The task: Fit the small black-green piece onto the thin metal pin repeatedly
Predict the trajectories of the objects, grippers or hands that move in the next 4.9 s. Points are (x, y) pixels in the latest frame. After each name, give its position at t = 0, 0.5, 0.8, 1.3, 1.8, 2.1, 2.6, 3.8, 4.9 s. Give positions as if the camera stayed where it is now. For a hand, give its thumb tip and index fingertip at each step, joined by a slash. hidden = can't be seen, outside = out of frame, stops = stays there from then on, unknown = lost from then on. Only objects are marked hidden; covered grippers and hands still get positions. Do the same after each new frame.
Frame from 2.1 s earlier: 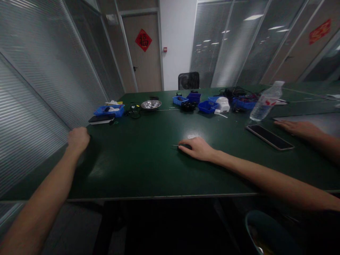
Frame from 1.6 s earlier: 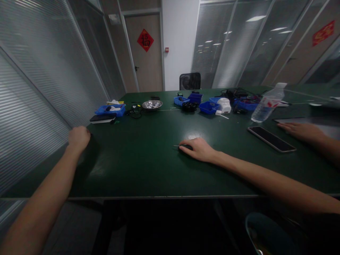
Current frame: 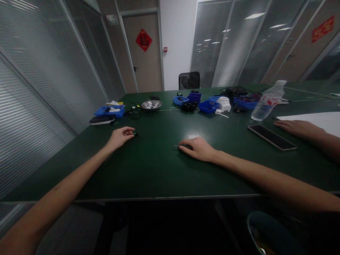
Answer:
small black-green piece: (134, 134) (171, 152) (171, 152) (169, 151) (169, 150) (170, 152) (169, 151) (137, 132) (95, 135)
left hand: (134, 136)/(134, 131) (171, 154)/(174, 143) (170, 154)/(174, 143) (169, 154)/(174, 145) (168, 153)/(173, 145) (169, 154)/(174, 146) (170, 154)/(175, 146) (137, 135)/(137, 132) (93, 135)/(95, 133)

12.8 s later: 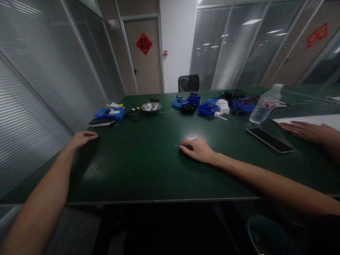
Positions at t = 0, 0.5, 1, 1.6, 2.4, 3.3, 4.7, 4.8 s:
small black-green piece: (97, 138) (96, 138) (97, 136) (124, 134) (169, 151) stops
left hand: (100, 136)/(95, 135) (99, 135)/(96, 135) (98, 134)/(97, 135) (126, 136)/(124, 133) (169, 154)/(173, 143) (169, 153)/(170, 151) (171, 156)/(171, 154) (172, 156)/(171, 154)
right hand: (181, 148)/(180, 147) (181, 148)/(180, 147) (181, 148)/(180, 147) (181, 148)/(180, 147) (180, 151)/(179, 150) (180, 152)/(179, 151) stops

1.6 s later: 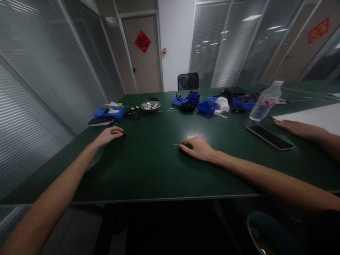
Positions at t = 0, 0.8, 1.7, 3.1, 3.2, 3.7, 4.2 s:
small black-green piece: (123, 134) (169, 150) (169, 150) (171, 152) stops
left hand: (126, 135)/(123, 133) (168, 153)/(172, 141) (169, 152)/(169, 150) (171, 155)/(171, 153) (171, 154)/(171, 153) (175, 158)/(175, 154) (173, 158)/(174, 147)
right hand: (180, 146)/(180, 145) (180, 150)/(178, 148) (180, 151)/(178, 150) (179, 153)/(177, 151) (179, 153)/(177, 152) (178, 154)/(176, 152) (181, 143)/(180, 143)

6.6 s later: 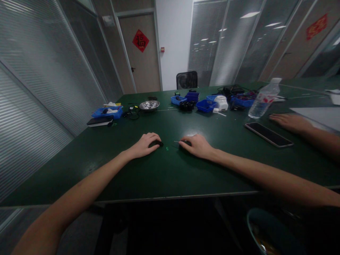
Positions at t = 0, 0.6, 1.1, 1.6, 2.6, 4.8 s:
small black-green piece: (158, 144) (161, 149) (139, 139) (93, 136) (91, 136) hidden
left hand: (159, 146)/(162, 144) (164, 153)/(166, 152) (138, 141)/(141, 137) (94, 138)/(91, 135) (91, 135)/(89, 136) unknown

